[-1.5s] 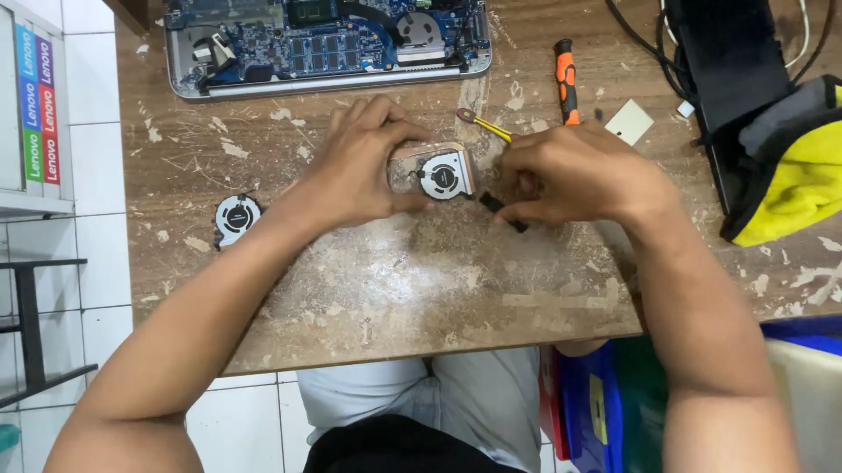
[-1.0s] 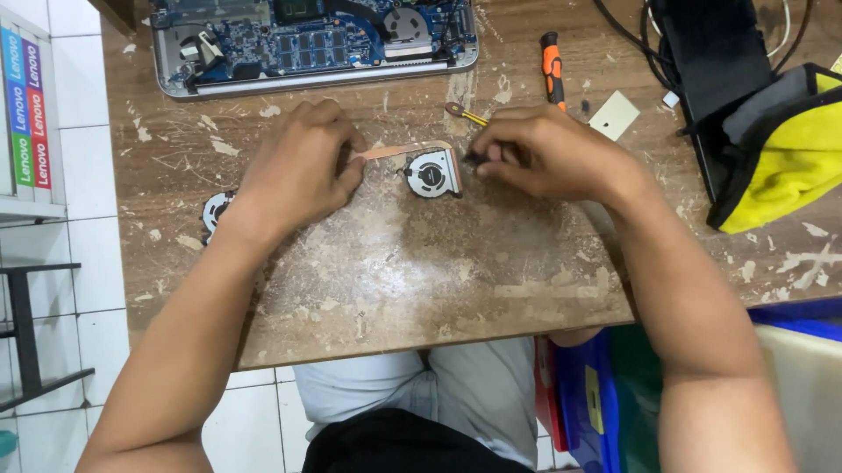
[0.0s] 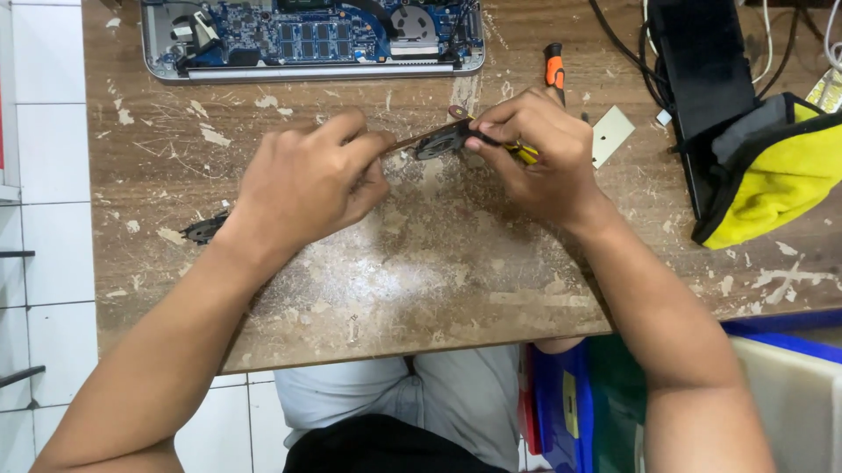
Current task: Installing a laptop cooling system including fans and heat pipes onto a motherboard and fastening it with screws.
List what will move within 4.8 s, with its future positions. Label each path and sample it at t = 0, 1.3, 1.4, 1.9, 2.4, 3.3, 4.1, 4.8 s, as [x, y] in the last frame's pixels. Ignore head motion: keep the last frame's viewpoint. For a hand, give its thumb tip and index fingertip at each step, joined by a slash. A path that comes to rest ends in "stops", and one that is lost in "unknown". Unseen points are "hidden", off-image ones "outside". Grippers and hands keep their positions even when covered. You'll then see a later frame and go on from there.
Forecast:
dual-fan heat pipe assembly: [388, 148] [388, 146] [390, 147] [392, 144] [365, 118] [381, 224] stops
small black brush: [492, 138] [454, 157] [453, 161] [440, 164] [530, 125] [544, 128] [517, 128] [501, 121]
left hand: [384, 163]/[387, 143] [384, 163]/[387, 138] [380, 158]/[386, 140] [383, 158]/[390, 137] [369, 121]/[372, 119] [404, 171]/[435, 169] [454, 114]/[464, 123] [450, 113]/[464, 117]
right hand: [463, 141]/[494, 144] [440, 158]/[453, 165] [434, 169]/[459, 171] [429, 169]/[448, 173] [525, 123]/[551, 121] [541, 130]/[562, 121] [505, 135]/[532, 125] [491, 120]/[517, 130]

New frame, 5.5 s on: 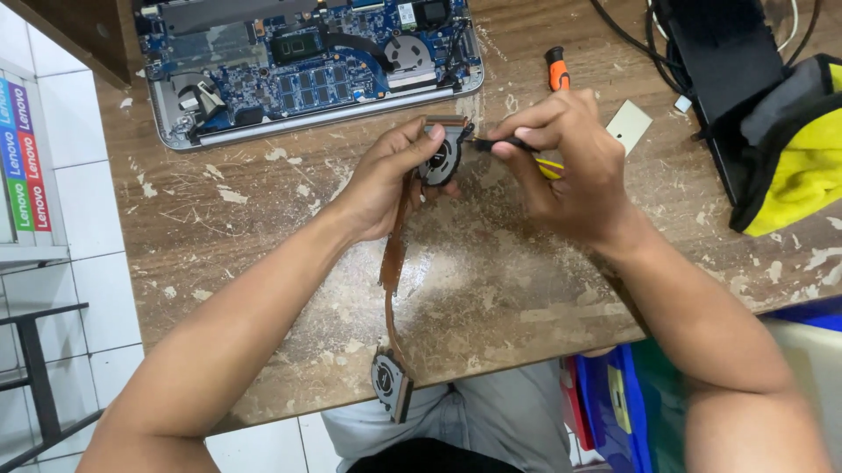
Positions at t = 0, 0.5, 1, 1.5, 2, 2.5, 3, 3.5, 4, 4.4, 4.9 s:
dual-fan heat pipe assembly: [391, 261] [392, 263] [395, 259] [390, 256] [385, 258] [389, 262] [393, 263] [390, 261] [391, 257] [383, 263] [377, 272]
small black brush: [509, 145] [479, 184] [488, 166] [436, 191] [416, 202] [417, 198] [429, 192] [416, 181] [427, 167] [447, 157] [445, 165]
left hand: [444, 132]/[456, 139] [445, 132]/[452, 140] [436, 122]/[443, 134] [420, 123]/[435, 111] [425, 134]/[423, 123] [422, 131]/[417, 133] [424, 126]/[423, 138] [418, 117]/[419, 134] [416, 115]/[416, 128] [417, 124]/[428, 143] [422, 129]/[440, 147]
right hand: [495, 142]/[522, 150] [465, 191]/[487, 193] [480, 177]/[500, 180] [430, 201]/[455, 202] [405, 199]/[434, 218] [410, 199]/[434, 219] [425, 195]/[441, 209] [409, 184]/[429, 196] [416, 172]/[436, 179] [436, 158]/[459, 168] [437, 164]/[458, 171]

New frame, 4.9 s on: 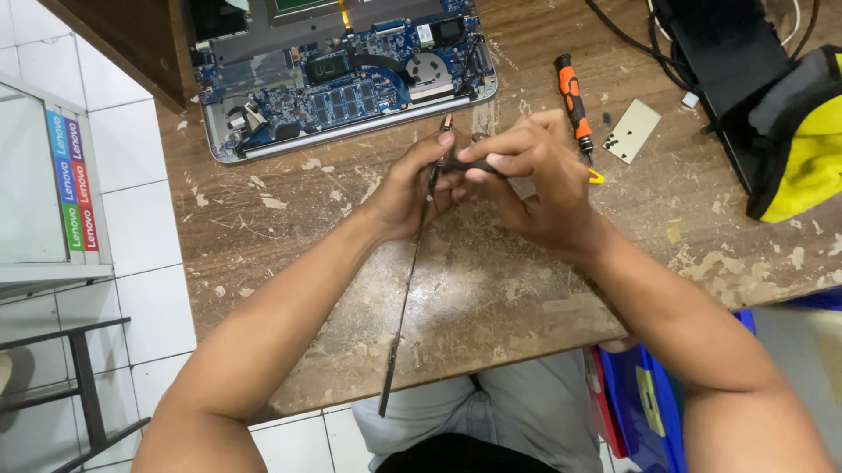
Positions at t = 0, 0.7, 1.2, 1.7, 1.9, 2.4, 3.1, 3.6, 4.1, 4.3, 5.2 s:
dual-fan heat pipe assembly: [410, 269] [407, 272] [408, 269] [410, 267] [407, 266] [410, 242] [408, 215] [453, 158] [453, 163] [448, 163] [420, 151]
small black brush: [475, 164] [502, 147] [495, 158] [493, 155] [513, 157] [474, 269] [491, 274] [537, 221] [534, 175] [546, 136] [513, 184]
left hand: [449, 136]/[465, 152] [452, 133]/[477, 166] [465, 133]/[478, 171] [468, 134]/[491, 158] [442, 122]/[459, 157] [330, 108]/[386, 136] [275, 120]/[346, 123] [311, 130]/[411, 82] [482, 186]/[483, 169] [476, 174]/[480, 172] [449, 151]/[429, 138]
right hand: [468, 165]/[487, 170] [490, 147]/[510, 155] [485, 158]/[497, 165] [488, 154]/[500, 161] [498, 158]/[508, 160] [444, 281]/[427, 267] [432, 266]/[450, 277] [490, 214]/[492, 220] [499, 194]/[489, 192] [519, 150]/[507, 147] [502, 188]/[521, 179]

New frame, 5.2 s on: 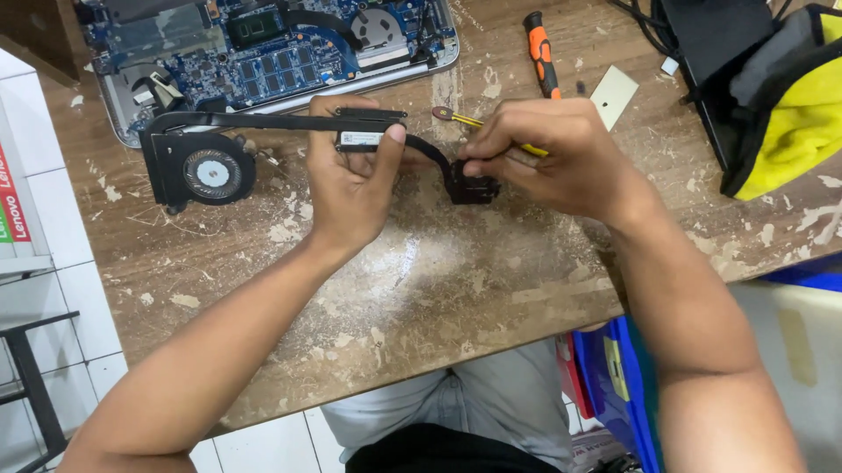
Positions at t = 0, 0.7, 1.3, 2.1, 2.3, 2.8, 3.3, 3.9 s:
dual-fan heat pipe assembly: [366, 130] [365, 129] [376, 143] [379, 155] [378, 154] [378, 158] [358, 134] [349, 131]
small black brush: [474, 168] [482, 167] [475, 161] [493, 146] [489, 155] [503, 138] [508, 131] [517, 118]
left hand: [399, 130]/[376, 114] [398, 129]/[377, 113] [408, 147]/[385, 125] [413, 160]/[397, 143] [411, 161]/[396, 145] [409, 161]/[394, 144] [387, 137]/[374, 124] [382, 135]/[360, 117]
right hand: [462, 172]/[483, 162] [450, 177]/[481, 173] [459, 153]/[485, 154] [482, 131]/[493, 135] [471, 147]/[483, 141] [487, 121]/[505, 112] [492, 116]/[514, 116] [511, 91]/[528, 101]

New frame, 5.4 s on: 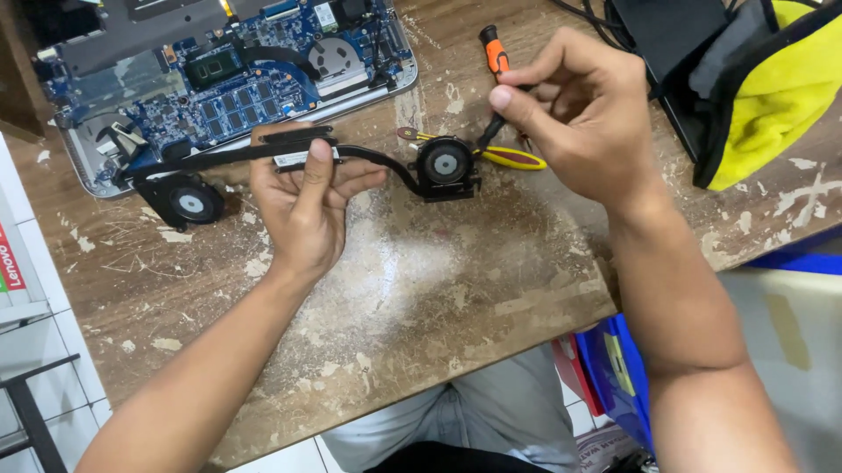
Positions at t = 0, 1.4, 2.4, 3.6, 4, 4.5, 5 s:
dual-fan heat pipe assembly: [299, 148] [282, 144] [278, 140] [283, 143] [304, 146] [378, 172] [398, 186]
small black brush: [497, 121] [484, 138] [489, 138] [487, 120] [500, 118] [452, 176] [444, 186]
left hand: [323, 148]/[300, 133] [305, 137]/[276, 141] [303, 135]/[288, 137] [307, 138]/[293, 142] [329, 141]/[310, 136] [384, 173]/[394, 154] [408, 194]/[423, 162]
right hand: [493, 93]/[516, 93] [475, 137]/[512, 135] [485, 124]/[516, 119] [486, 111]/[518, 108] [499, 102]/[532, 104] [440, 189]/[448, 170] [437, 191]/[421, 181]

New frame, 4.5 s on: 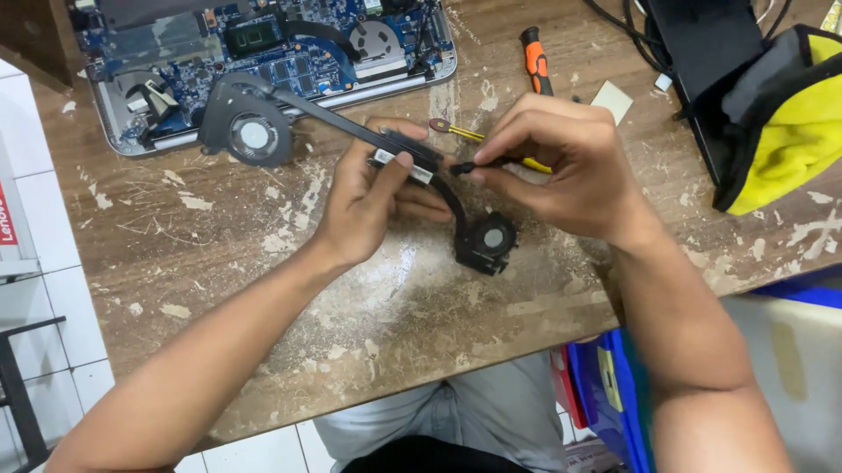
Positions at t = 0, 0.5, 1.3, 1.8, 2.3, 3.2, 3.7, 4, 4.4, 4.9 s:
dual-fan heat pipe assembly: [405, 154] [422, 171] [434, 174] [433, 173] [434, 170] [437, 154] [442, 155] [437, 165] [441, 190] [459, 197]
small black brush: [482, 164] [472, 174] [469, 177] [464, 167] [476, 131] [480, 107] [488, 106] [493, 131] [491, 168] [480, 145]
left hand: [411, 156]/[423, 138] [431, 180]/[450, 150] [435, 180]/[455, 156] [444, 185]/[466, 168] [443, 183]/[460, 171] [415, 185]/[420, 176] [414, 178]/[420, 175] [415, 177]/[421, 163] [416, 186]/[425, 174] [444, 200]/[446, 169]
right hand: [468, 177]/[479, 158] [463, 179]/[450, 166] [458, 182]/[464, 173] [451, 177]/[460, 165] [456, 148]/[464, 138] [461, 127]/[470, 122] [467, 127]/[480, 122] [470, 161]/[479, 153] [471, 205]/[476, 195] [474, 166]/[469, 147]

